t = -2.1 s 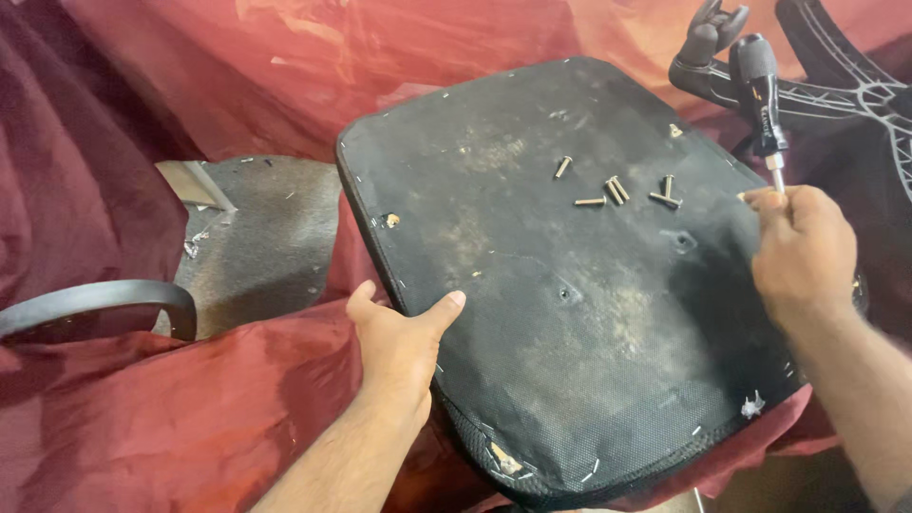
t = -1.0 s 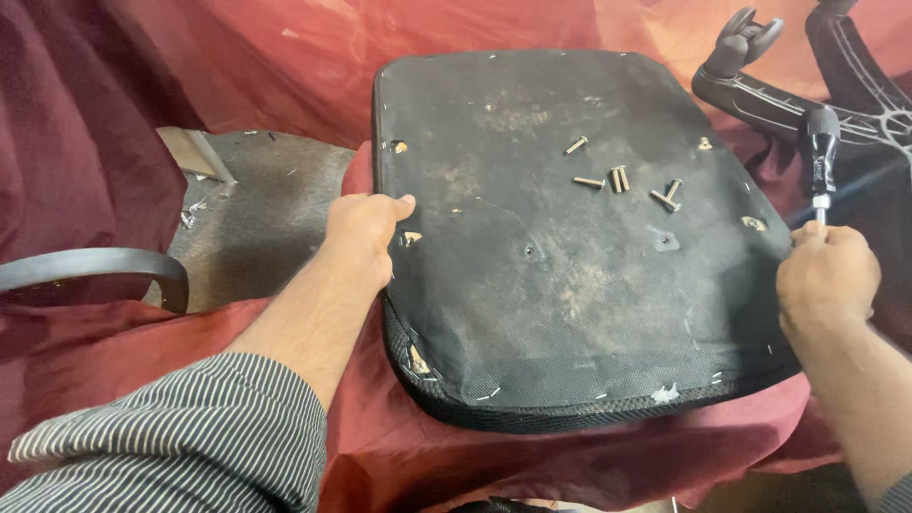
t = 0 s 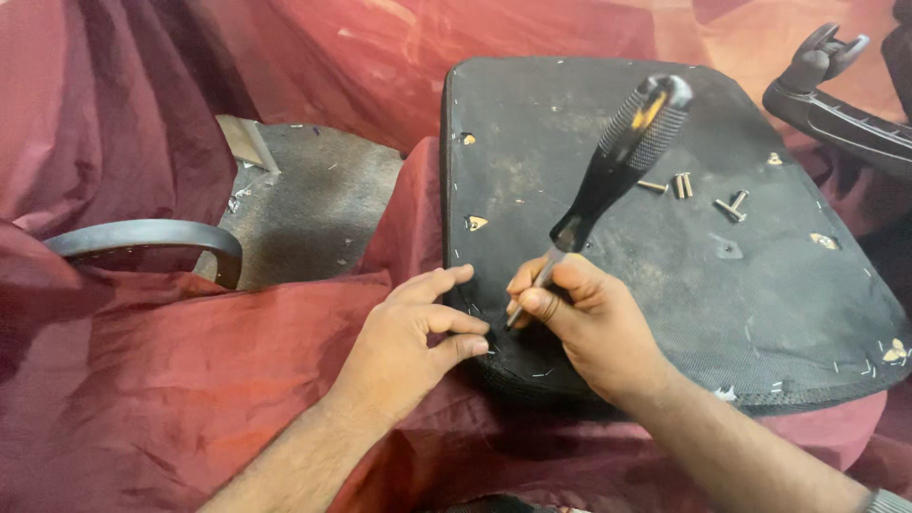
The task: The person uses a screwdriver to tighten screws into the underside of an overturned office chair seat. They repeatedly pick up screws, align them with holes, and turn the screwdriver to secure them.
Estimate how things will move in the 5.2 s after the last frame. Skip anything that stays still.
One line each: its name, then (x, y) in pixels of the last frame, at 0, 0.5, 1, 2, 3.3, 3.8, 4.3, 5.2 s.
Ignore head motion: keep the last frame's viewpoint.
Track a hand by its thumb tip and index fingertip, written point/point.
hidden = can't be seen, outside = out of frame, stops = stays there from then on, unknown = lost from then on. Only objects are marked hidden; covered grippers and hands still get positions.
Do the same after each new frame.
black-handled screwdriver: (591, 204) (541, 239) (517, 257) (509, 247) (503, 257) (530, 232) (507, 226) (545, 225)
left hand: (480, 352)/(482, 330) (481, 355)/(481, 333) (489, 356)/(483, 339) (493, 361)/(483, 342) (497, 362)/(486, 344) (502, 344)/(507, 326) (498, 339)/(491, 320) (505, 346)/(485, 318)
right hand: (526, 294)/(520, 293) (492, 322)/(486, 310) (477, 338)/(478, 307) (476, 276)/(554, 160) (496, 299)/(542, 198) (527, 249)/(576, 126) (498, 322)/(552, 184) (504, 309)/(495, 287)

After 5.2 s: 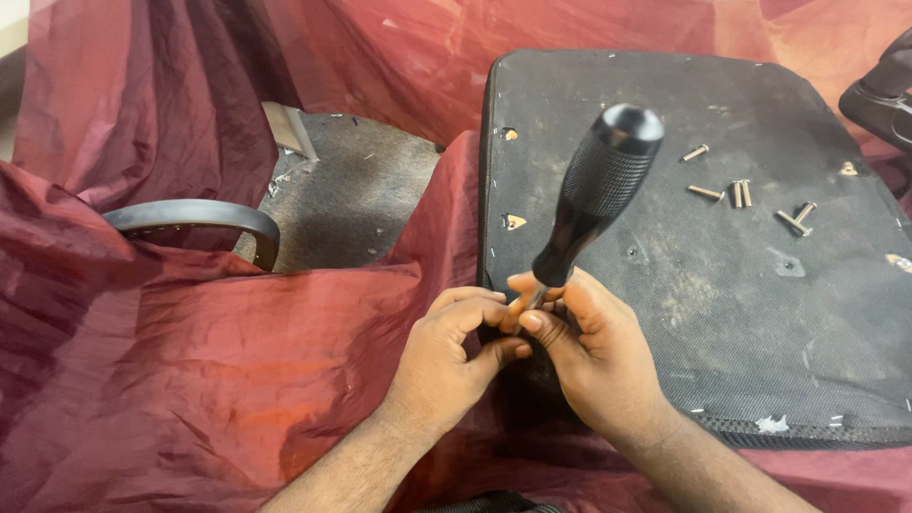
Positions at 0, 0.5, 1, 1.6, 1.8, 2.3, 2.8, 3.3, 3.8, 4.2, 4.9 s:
black-handled screwdriver: (577, 228) (580, 226) (595, 232) (593, 238) (595, 234) (596, 235) (596, 227) (596, 238) (583, 228) (559, 257) (538, 287)
left hand: (527, 351)/(508, 321) (528, 354)/(513, 323) (527, 355)/(507, 322) (525, 357)/(512, 328) (525, 357)/(506, 327) (524, 357)/(510, 327) (525, 359)/(505, 331) (526, 356)/(512, 327) (521, 348)/(505, 317) (519, 355)/(507, 329) (507, 360)/(502, 328)
right hand: (527, 314)/(519, 291) (512, 317)/(529, 308) (524, 319)/(521, 294) (529, 318)/(527, 289) (533, 317)/(525, 280) (521, 319)/(523, 284) (536, 317)/(527, 267) (523, 323)/(523, 282) (524, 317)/(512, 285) (508, 330)/(506, 317) (497, 348)/(499, 322)

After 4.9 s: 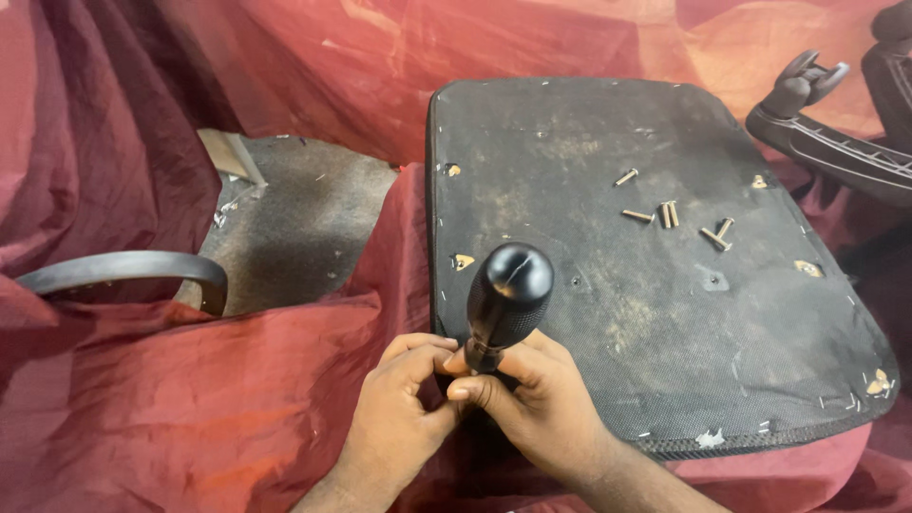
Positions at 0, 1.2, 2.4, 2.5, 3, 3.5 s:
black-handled screwdriver: (494, 325) (532, 297) (528, 306) (517, 297) (532, 302) (525, 301)
right hand: (458, 390)/(459, 364) (461, 378)/(459, 344) (476, 374)/(459, 344) (470, 377)/(456, 343) (472, 370)/(461, 334) (455, 379)/(455, 340)

